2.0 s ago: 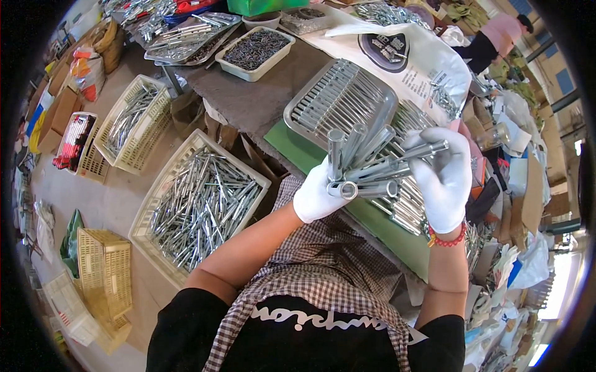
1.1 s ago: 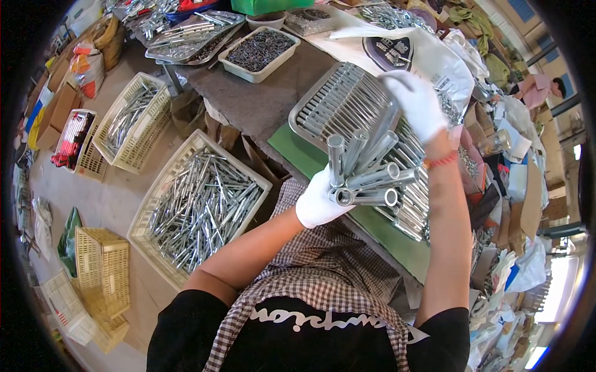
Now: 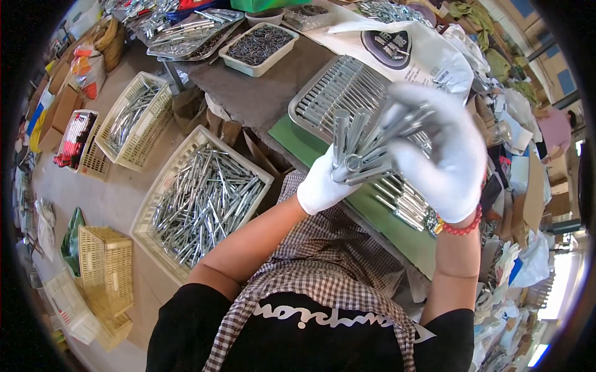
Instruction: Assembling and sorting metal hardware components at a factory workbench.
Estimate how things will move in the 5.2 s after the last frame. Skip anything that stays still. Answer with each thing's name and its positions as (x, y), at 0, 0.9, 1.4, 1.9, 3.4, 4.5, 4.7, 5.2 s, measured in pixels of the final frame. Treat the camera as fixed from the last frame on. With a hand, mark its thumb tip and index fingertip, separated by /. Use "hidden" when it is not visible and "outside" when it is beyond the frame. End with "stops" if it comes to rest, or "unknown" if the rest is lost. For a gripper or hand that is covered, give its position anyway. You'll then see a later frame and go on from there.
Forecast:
bundle of silver metal tubes: (361, 149) (362, 154) (363, 158) (366, 164) (356, 151) (370, 174) (433, 227) (463, 257)
left hand: (365, 183)/(361, 146) (375, 185)/(366, 141) (374, 184)/(366, 140) (362, 191)/(356, 149) (359, 177)/(356, 155) (359, 193)/(364, 166) (404, 241)/(410, 210) (437, 263)/(450, 248)
right hand: (398, 142)/(396, 88) (381, 172)/(377, 146) (377, 185)/(373, 161) (363, 69)/(366, 63) (403, 162)/(411, 121) (390, 220)/(461, 161) (406, 270)/(487, 221) (455, 254)/(495, 251)

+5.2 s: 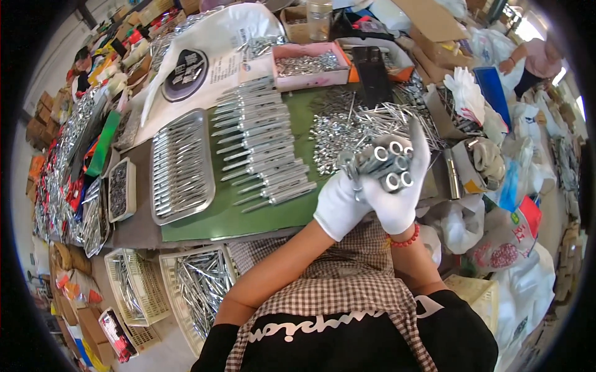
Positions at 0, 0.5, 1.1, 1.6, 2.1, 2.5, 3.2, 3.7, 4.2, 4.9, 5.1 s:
bundle of silver metal tubes: (384, 166) (394, 165) (397, 160) (323, 78) (260, 90) (262, 94) (245, 87) stops
silver tube with protruding rod: hidden hidden hidden hidden hidden hidden hidden hidden hidden (230, 82) (234, 128)
left hand: (379, 187)/(375, 163) (378, 183)/(372, 156) (405, 183)/(393, 150) (309, 100)/(308, 70) (251, 106)/(261, 78) (264, 106)/(267, 81) (246, 86)/(247, 77) (245, 96)/(250, 89) (248, 95)/(251, 90) (221, 99)/(223, 87) (233, 141)/(233, 119)
right hand: (362, 180)/(413, 120) (373, 165)/(432, 128) (388, 165)/(403, 129) (319, 79)/(325, 49) (268, 77)/(267, 73) (270, 80)/(268, 77) (302, 75)/(297, 73) (296, 83)/(293, 81) (273, 88)/(271, 84) (269, 92)/(265, 90) (264, 89)/(257, 88)

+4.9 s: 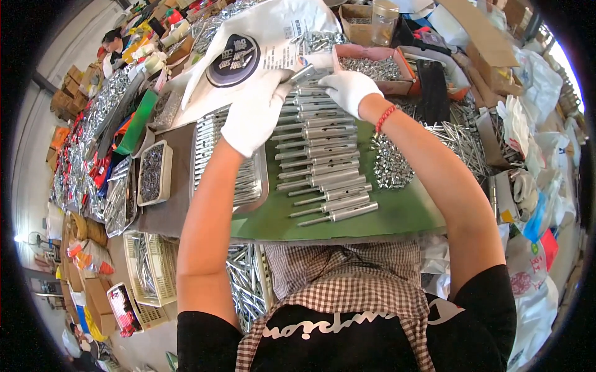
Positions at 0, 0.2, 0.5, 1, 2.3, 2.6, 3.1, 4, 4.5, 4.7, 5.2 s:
silver tube with protruding rod: (298, 75) (302, 127) (334, 192) (335, 216) (365, 229) (366, 232) (377, 222) stops
short dark metal tool: hidden hidden hidden hidden hidden (457, 148) (412, 218) (416, 221) (381, 187) (379, 189) (368, 134)
left hand: (288, 92)/(288, 79) (300, 140)/(301, 116) (326, 201)/(333, 182) (329, 225)/(331, 209) (362, 239)/(365, 223) (362, 241)/(368, 226) (367, 233)/(372, 215) (368, 233)/(381, 217) (366, 232)/(373, 222) stops
right hand: (329, 90)/(324, 86) (325, 86)/(316, 84) (320, 89)/(312, 83) (423, 85)/(423, 74) (424, 153)/(421, 148) (450, 149)/(451, 140) (399, 224)/(384, 212) (403, 225)/(399, 214) (389, 187)/(385, 182) (385, 192)/(384, 186) (366, 140)/(369, 134)

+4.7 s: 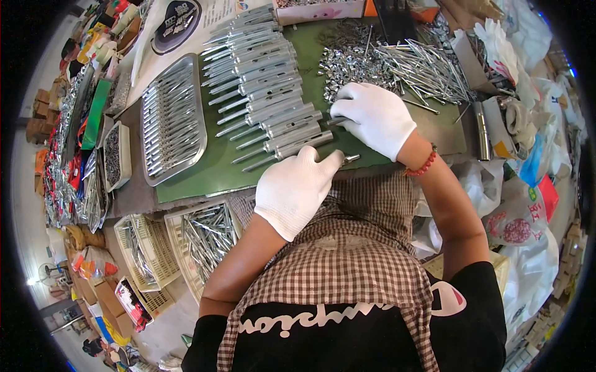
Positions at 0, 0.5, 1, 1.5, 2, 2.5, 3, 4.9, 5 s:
silver tube with protruding rod: (341, 161) (341, 159) (341, 160) (341, 160) (351, 160) (355, 161) (351, 160) (356, 156) (355, 156)
short dark metal tool: (337, 120) (315, 61) (316, 73) (347, 109) (407, 113) (409, 121) (483, 144) (410, 114) (406, 133)
left hand: (327, 172)/(334, 159) (327, 170)/(335, 156) (327, 172)/(335, 156) (326, 170)/(333, 157) (335, 173)/(343, 160) (340, 173)/(349, 159) (337, 172)/(346, 159) (343, 169)/(348, 156) (342, 169)/(347, 155)
right hand: (345, 122)/(342, 116) (313, 67)/(318, 62) (314, 79)/(314, 71) (350, 110)/(350, 100) (400, 114)/(400, 105) (402, 120)/(406, 115) (488, 139)/(483, 132) (405, 118)/(409, 110) (393, 133)/(396, 126)

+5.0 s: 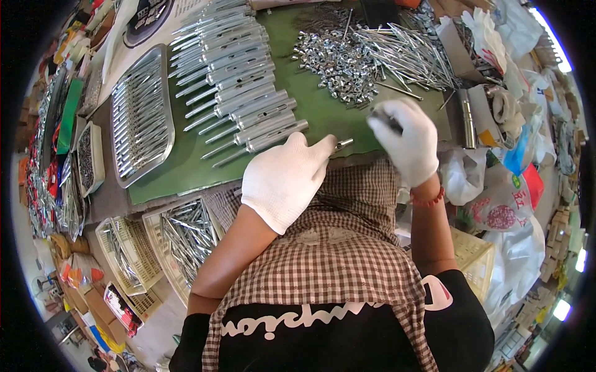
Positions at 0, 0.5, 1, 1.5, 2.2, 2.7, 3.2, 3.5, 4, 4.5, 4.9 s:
silver tube with protruding rod: (333, 146) (330, 146) (335, 145) (268, 181) hidden hidden hidden hidden hidden hidden hidden
silver tube with protruding rod: (276, 136) (276, 136) (276, 136) (276, 136) (276, 136) (298, 149) (313, 152) (320, 152) (330, 147) (328, 142) (324, 139)
short dark metal tool: (388, 121) (356, 146) (397, 107) (373, 130) (358, 129) (346, 128) (356, 129) (359, 132) (371, 130) (377, 112) (345, 140)
left hand: (320, 159)/(325, 145) (321, 159)/(326, 142) (323, 158)/(329, 139) (334, 156)/(331, 151) (247, 195)/(241, 179) (289, 156)/(283, 145) (303, 169)/(304, 143) (300, 164)/(313, 142) (305, 161)/(317, 144) (311, 155)/(319, 140) (312, 156)/(318, 138)
right hand: (374, 121)/(377, 113) (348, 147)/(353, 143) (397, 94)/(373, 116) (390, 96)/(371, 122) (378, 91)/(366, 111) (359, 108)/(337, 100) (346, 130)/(329, 133) (342, 141)/(343, 144) (358, 130)/(364, 130) (371, 116)/(374, 108) (335, 146)/(340, 135)

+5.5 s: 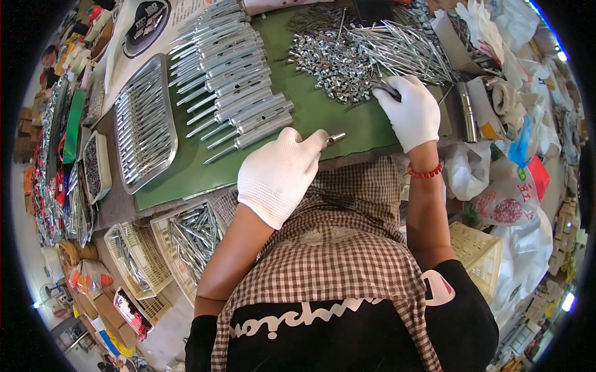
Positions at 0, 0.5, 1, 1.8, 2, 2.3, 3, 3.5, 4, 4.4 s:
silver tube with protruding rod: (325, 140) (327, 141) (324, 142) (322, 143) (263, 177) (237, 198) hidden hidden hidden hidden
silver tube with protruding rod: (264, 131) (264, 131) (264, 131) (264, 131) (264, 131) (264, 131) (283, 138) (277, 142) (311, 152) (313, 156)
short dark metal tool: (388, 90) (377, 123) (349, 141) (351, 115) (370, 124) (376, 113) (352, 123) (355, 127) (347, 133) (351, 142)
right hand: (379, 90)/(385, 86) (362, 124)/(365, 116) (341, 144)/(343, 139) (356, 89)/(335, 120) (387, 92)/(360, 123) (393, 90)/(370, 118) (341, 130)/(323, 125) (342, 131)/(327, 119) (339, 133)/(327, 140) (335, 143)/(333, 147)

